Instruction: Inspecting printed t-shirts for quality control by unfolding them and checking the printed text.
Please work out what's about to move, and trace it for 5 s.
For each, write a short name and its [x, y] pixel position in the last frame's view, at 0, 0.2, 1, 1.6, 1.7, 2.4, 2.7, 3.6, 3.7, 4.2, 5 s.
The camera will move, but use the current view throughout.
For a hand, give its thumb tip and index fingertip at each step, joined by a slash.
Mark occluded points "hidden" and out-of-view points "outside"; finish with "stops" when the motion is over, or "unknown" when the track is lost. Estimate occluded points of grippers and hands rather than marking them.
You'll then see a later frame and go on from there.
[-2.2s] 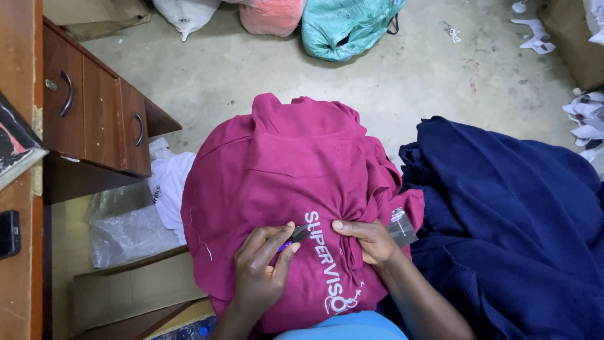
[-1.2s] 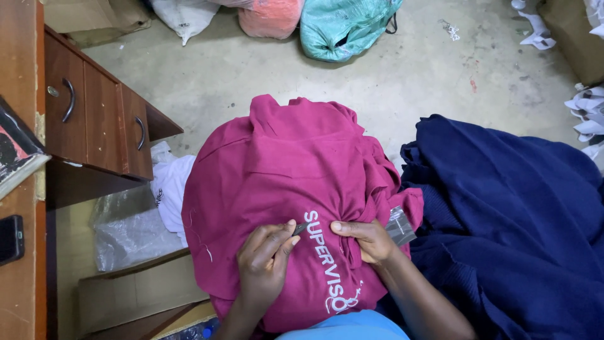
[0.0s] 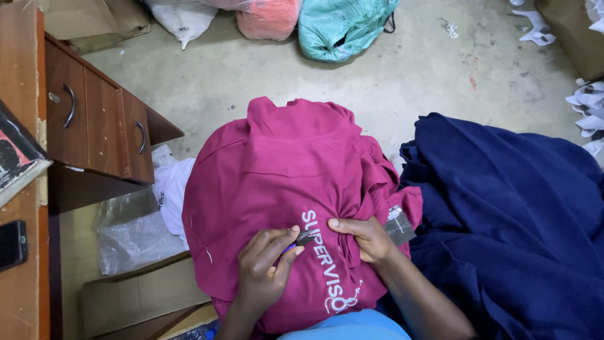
purple-handled thread snips: [298, 243] [299, 241] [294, 249] [294, 249] [295, 249] [295, 251] [296, 250] [299, 245] [299, 249] [308, 263] [311, 262]
left hand: [299, 246]/[297, 230] [299, 244]/[297, 228] [295, 254]/[292, 236] [296, 253]/[295, 234] [296, 253]/[295, 235] [296, 255]/[295, 237] [297, 254]/[297, 236] [300, 248]/[298, 236] [301, 253]/[299, 239] [309, 266]/[306, 248] [314, 265]/[310, 246]

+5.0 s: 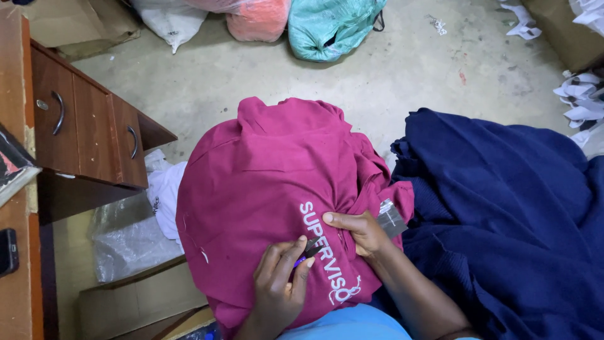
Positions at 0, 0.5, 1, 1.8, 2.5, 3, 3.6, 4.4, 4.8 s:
purple-handled thread snips: [305, 254] [305, 252] [299, 248] [313, 263] [317, 258] [319, 277] [325, 274] [324, 266] [298, 273]
left hand: [308, 257]/[303, 239] [308, 254]/[303, 238] [302, 251]/[297, 236] [316, 265]/[310, 248] [319, 261]/[313, 248] [323, 280]/[317, 263] [328, 278]/[321, 261] [322, 270]/[320, 259] [308, 274]/[300, 256]
right hand: [326, 217]/[317, 209] [326, 219]/[317, 212] [332, 255]/[319, 215] [336, 243]/[327, 212] [335, 242]/[325, 220] [337, 240]/[324, 218] [334, 241]/[322, 227] [336, 238]/[322, 223] [332, 265]/[322, 235]

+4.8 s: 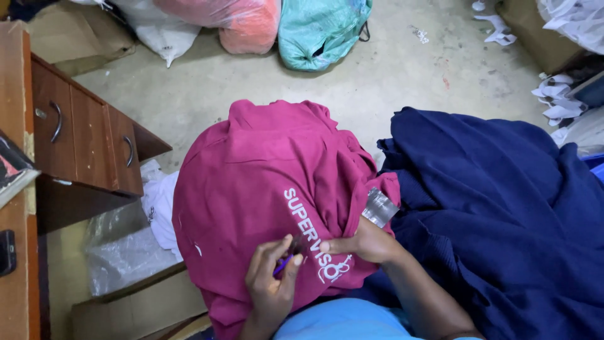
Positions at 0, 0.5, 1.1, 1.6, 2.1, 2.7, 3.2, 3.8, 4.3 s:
purple-handled thread snips: [289, 255] [308, 262] [312, 258] [311, 259] [317, 253] [305, 266] [305, 272] [306, 272] [308, 264]
left hand: [298, 256]/[291, 240] [313, 263]/[308, 246] [316, 262]/[310, 243] [315, 263]/[309, 244] [315, 257]/[314, 245] [310, 267]/[305, 249] [309, 276]/[302, 259] [310, 276]/[303, 258] [310, 270]/[305, 257]
right hand: [322, 248]/[312, 222] [321, 231]/[317, 209] [321, 230]/[317, 207] [321, 229]/[317, 207] [321, 231]/[317, 205] [325, 223]/[315, 211] [328, 250]/[311, 228] [320, 242]/[312, 221] [320, 241]/[310, 223]

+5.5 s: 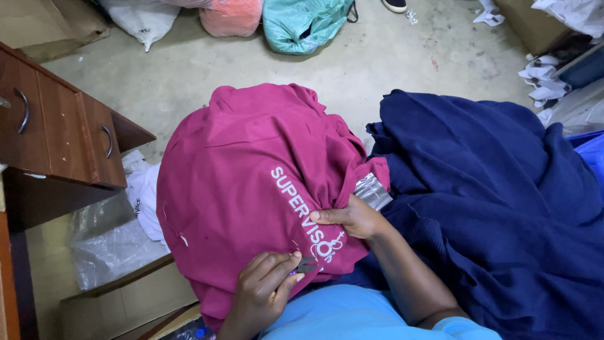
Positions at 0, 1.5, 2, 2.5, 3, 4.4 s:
magenta t-shirt with white SUPERVISOR lettering: [266, 183] [264, 188] [254, 192] [260, 191] [281, 187] [350, 147]
purple-handled thread snips: [298, 268] [266, 264] hidden hidden hidden [97, 170]
white t-shirt with black SUPERVISOR lettering: [143, 198] [143, 198] [143, 198] [143, 198] [143, 198] [101, 184]
left hand: [299, 271]/[301, 258] [297, 276]/[268, 236] [274, 315]/[295, 289] [241, 251]/[254, 221] [209, 205]/[224, 186] [105, 159]/[114, 156]
right hand: [312, 217]/[302, 201] [323, 255]/[296, 234] [280, 230]/[286, 208] [337, 215]/[327, 184] [332, 139]/[325, 117] [161, 115]/[164, 140]

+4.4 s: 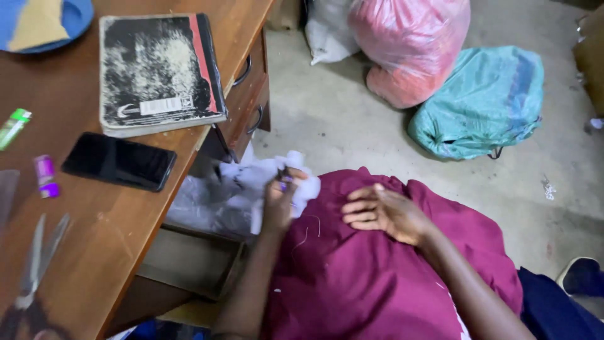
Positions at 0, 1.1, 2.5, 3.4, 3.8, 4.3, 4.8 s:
purple-handled thread snips: [282, 182] hidden hidden outside outside outside outside
white t-shirt with black SUPERVISOR lettering: [269, 189] outside outside outside outside outside outside
left hand: [297, 180]/[302, 180] outside outside outside outside outside outside
right hand: [375, 186]/[350, 198] outside outside outside outside outside outside

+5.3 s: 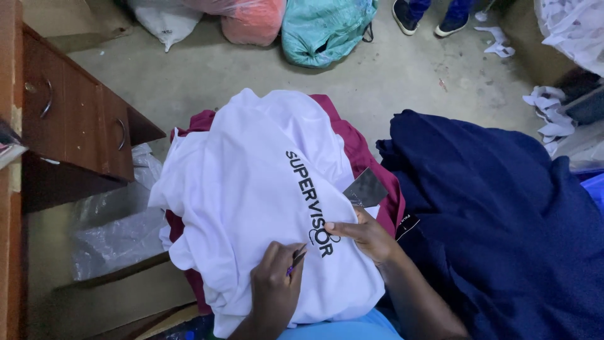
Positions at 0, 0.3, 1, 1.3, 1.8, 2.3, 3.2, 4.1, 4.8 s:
purple-handled thread snips: [293, 263] [276, 263] [283, 257] [289, 257] [244, 256] [302, 250] [309, 241] [305, 234] [307, 234]
left hand: [305, 254]/[300, 247] [298, 264]/[290, 276] [303, 268]/[299, 269] [306, 255]/[305, 264] [266, 256]/[256, 241] [302, 259]/[301, 230] [306, 250]/[309, 224] [302, 242]/[304, 213] [305, 243]/[304, 212]
right hand: [326, 227]/[313, 211] [324, 227]/[313, 213] [322, 229]/[311, 213] [322, 229]/[311, 218] [324, 228]/[311, 212] [340, 238]/[329, 221] [332, 234]/[314, 207] stops

